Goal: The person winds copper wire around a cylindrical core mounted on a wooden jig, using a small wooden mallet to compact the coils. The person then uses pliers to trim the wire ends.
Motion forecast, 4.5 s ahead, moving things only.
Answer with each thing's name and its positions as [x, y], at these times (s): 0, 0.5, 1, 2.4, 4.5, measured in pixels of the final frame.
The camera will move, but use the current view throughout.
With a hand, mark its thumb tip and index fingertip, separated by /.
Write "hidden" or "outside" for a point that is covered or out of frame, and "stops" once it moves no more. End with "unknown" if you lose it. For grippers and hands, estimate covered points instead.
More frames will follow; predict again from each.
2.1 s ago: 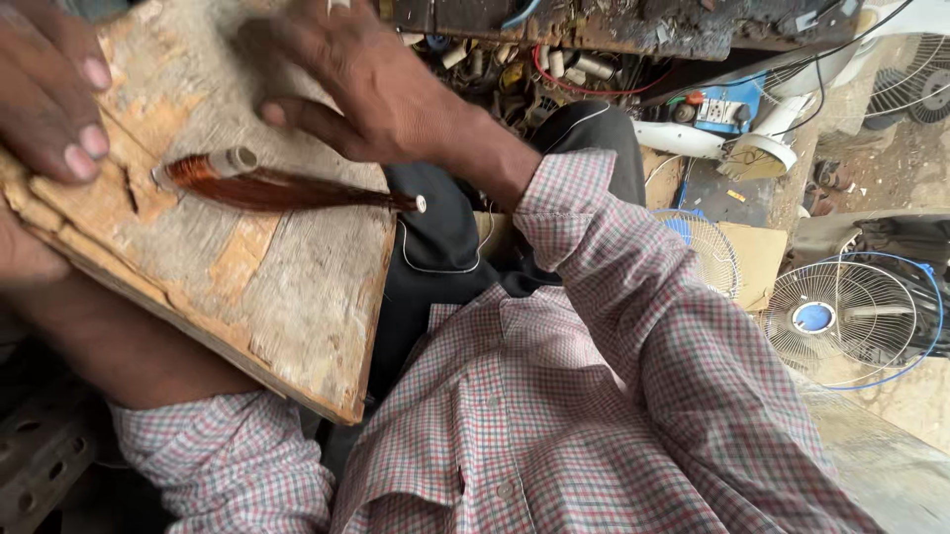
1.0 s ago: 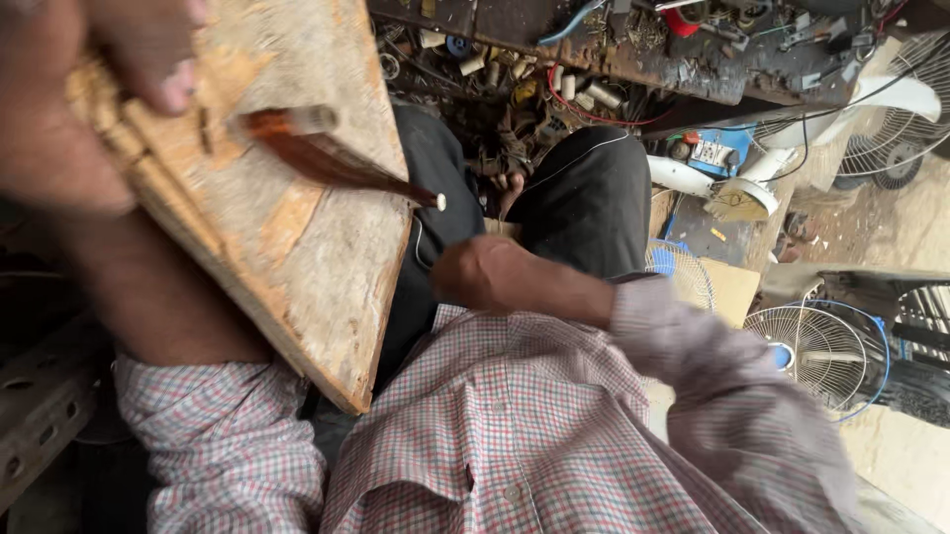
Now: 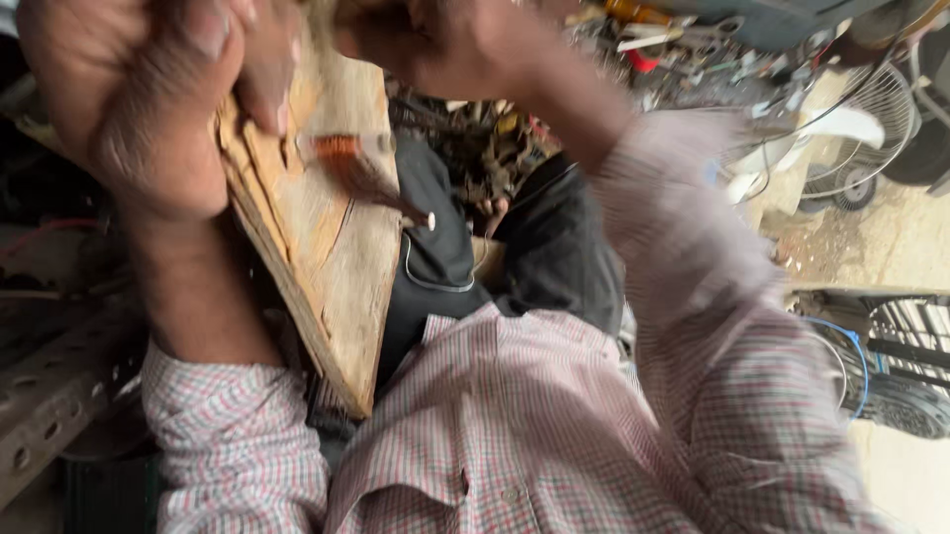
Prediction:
plywood winding jig with pegs: [324, 208] [319, 217] [306, 205] [306, 231] [302, 229]
left hand: [182, 14]/[245, 57] [182, 36]/[245, 85] [146, 24]/[222, 85] [189, 3]/[252, 79] [152, 9]/[227, 80]
right hand: [350, 45]/[354, 46] [449, 285]/[417, 270] [450, 290]/[447, 291] [368, 27]/[383, 34] [408, 155]/[411, 138]

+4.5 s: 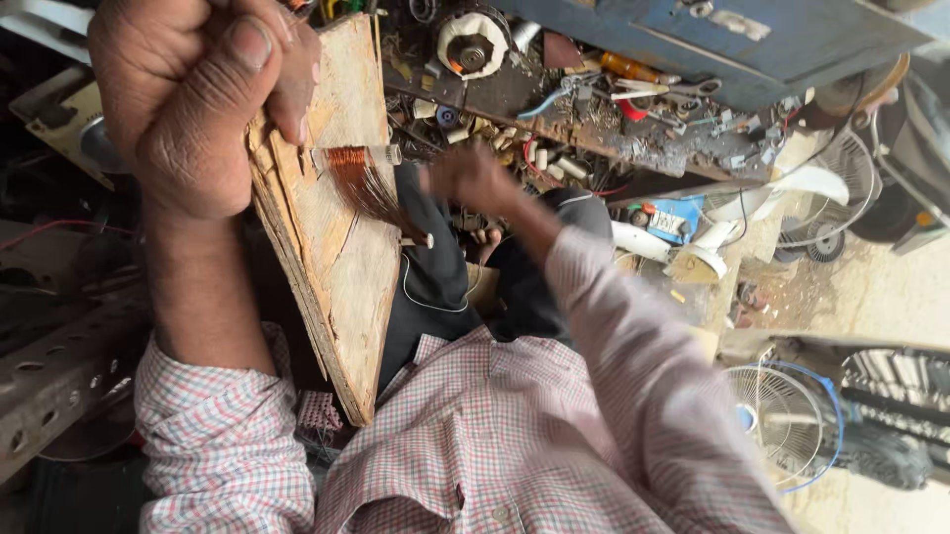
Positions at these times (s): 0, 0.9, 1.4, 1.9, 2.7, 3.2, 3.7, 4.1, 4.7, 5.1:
plywood winding jig with pegs: [334, 223] [339, 211] [337, 208] [347, 213] [330, 207] [330, 207] [347, 206] [332, 202] [329, 201] [348, 208]
left hand: [248, 33]/[286, 94] [253, 19]/[290, 80] [254, 37]/[285, 78] [252, 16]/[290, 61] [241, 40]/[278, 88] [244, 6]/[283, 76] [264, 22]/[290, 84] [236, 38]/[267, 104] [232, 6]/[283, 91] [264, 15]/[297, 65]
right hand: [413, 179]/[417, 163] [426, 318]/[430, 315] [429, 246]/[431, 247] [421, 152]/[421, 155] [432, 280]/[438, 281] [428, 199]/[432, 207] [411, 99]/[419, 94] [440, 304]/[432, 303] [437, 253]/[437, 250] [394, 96]/[408, 99]

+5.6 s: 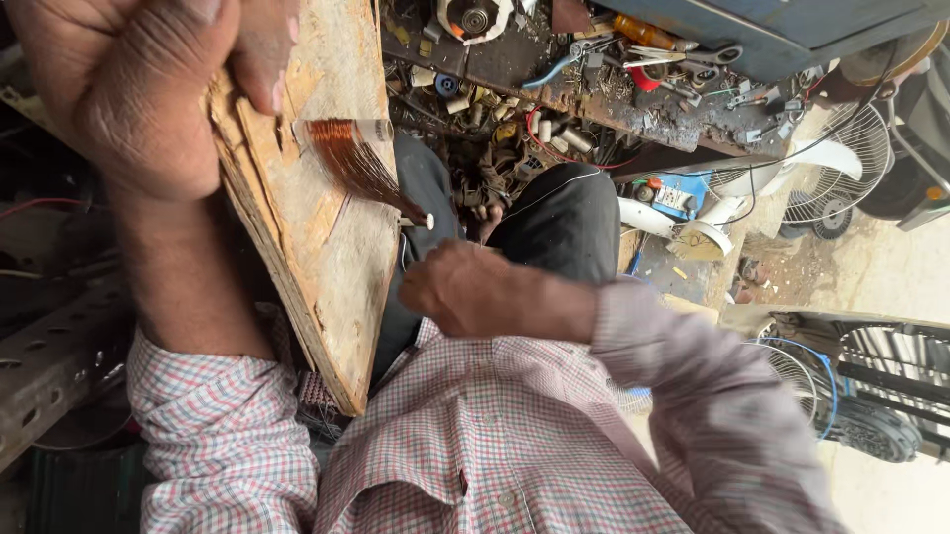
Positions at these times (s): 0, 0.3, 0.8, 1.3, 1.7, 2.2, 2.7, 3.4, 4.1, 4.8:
plywood winding jig with pegs: [319, 193] [322, 202] [319, 197] [313, 193] [324, 209] [310, 196] [311, 206] [287, 212] [303, 202] [309, 201]
left hand: outside/[257, 76] outside/[257, 42] outside/[250, 69] outside/[238, 59] outside/[271, 27] outside/[246, 71] outside/[250, 51] outside/[225, 25] outside/[260, 65] outside/[263, 73]
right hand: [432, 297]/[441, 297] [390, 62]/[398, 62] [422, 295]/[419, 287] [433, 230]/[426, 231] [396, 83]/[384, 65] [441, 276]/[435, 269] [375, 13]/[353, 9] outside [430, 305]/[420, 315] [425, 283]/[439, 277]

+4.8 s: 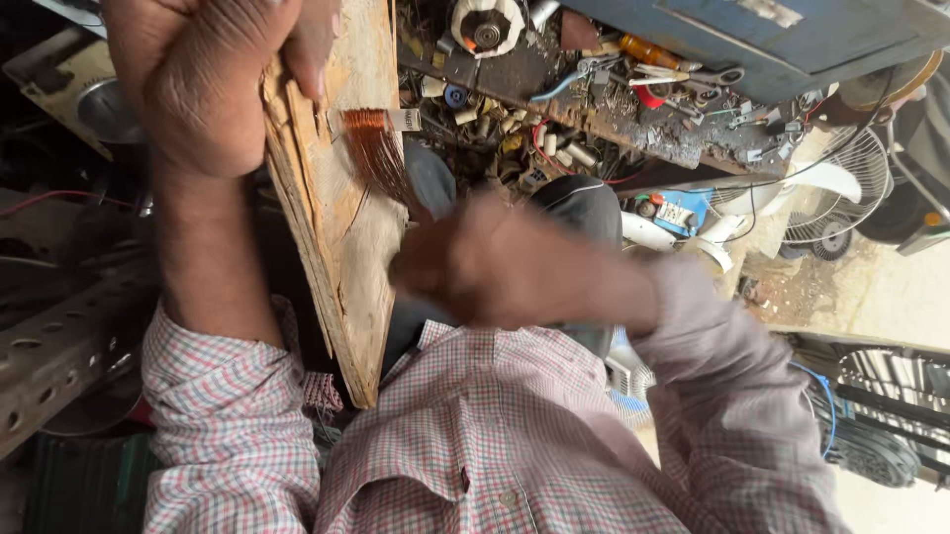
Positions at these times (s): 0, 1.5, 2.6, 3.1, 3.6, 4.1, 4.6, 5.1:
plywood winding jig with pegs: [343, 193] [341, 193] [332, 190] [326, 192] [330, 193] [332, 190] [321, 193] [328, 188]
left hand: outside/[308, 76] outside/[303, 50] outside/[284, 62] outside/[287, 58] outside/[299, 55] outside/[303, 70] outside/[295, 66] outside/[301, 57]
right hand: [439, 280]/[453, 275] [430, 28]/[428, 46] [442, 276]/[448, 275] [434, 196]/[441, 198] [414, 54]/[421, 51] [444, 231]/[436, 231] [442, 294]/[436, 289] [434, 211]/[441, 210]

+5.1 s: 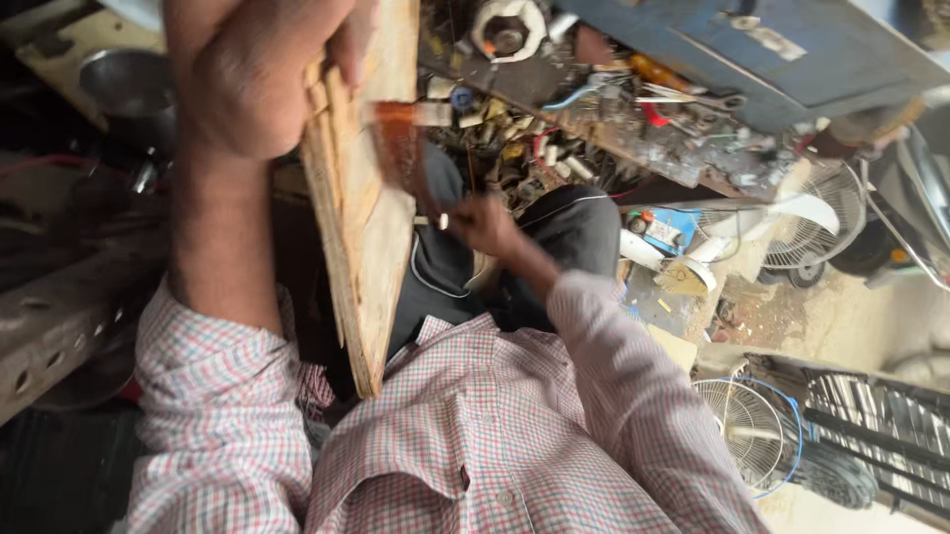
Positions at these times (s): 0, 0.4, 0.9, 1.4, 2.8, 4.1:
left hand: outside/[352, 58] outside/[369, 73] outside/[345, 69] outside/[343, 61] outside/[352, 51] outside/[352, 51]
right hand: [437, 215]/[443, 214] [477, 28]/[469, 38] [453, 301]/[449, 301] [444, 238]/[448, 245] [436, 242]/[435, 241] [439, 234]/[437, 228]

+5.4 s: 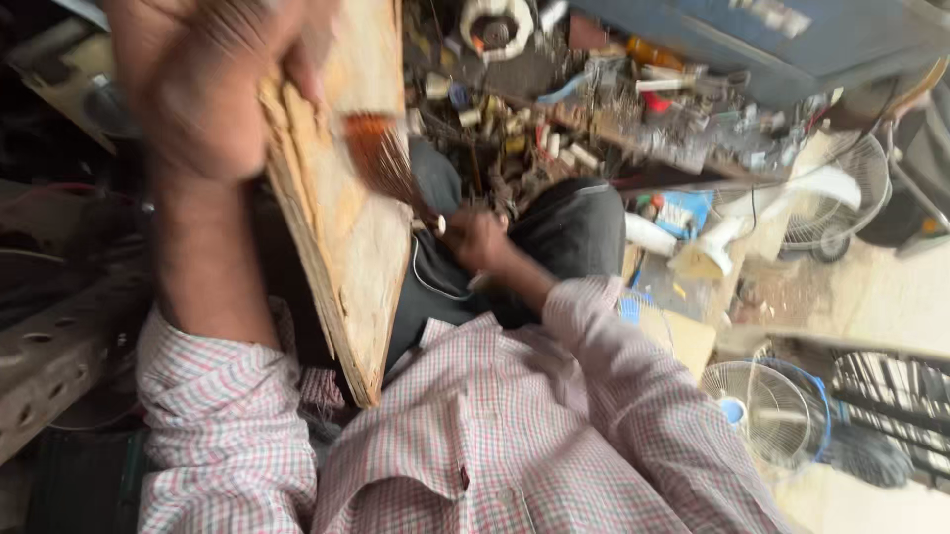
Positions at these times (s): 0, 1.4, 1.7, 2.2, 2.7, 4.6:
plywood winding jig with pegs: [346, 193] [355, 183] [373, 195] [367, 188] [363, 185] hidden
copper wire coil: [382, 160] [384, 161] [398, 164] [396, 156] [393, 158] [314, 172]
left hand: outside/[306, 70] outside/[320, 58] outside/[341, 62] outside/[340, 68] [303, 7]/[325, 63] unknown
right hand: [440, 223]/[440, 220] [442, 275]/[443, 272] [444, 51]/[440, 40] [451, 280]/[450, 295] [449, 260]/[445, 262] [436, 243]/[430, 237]

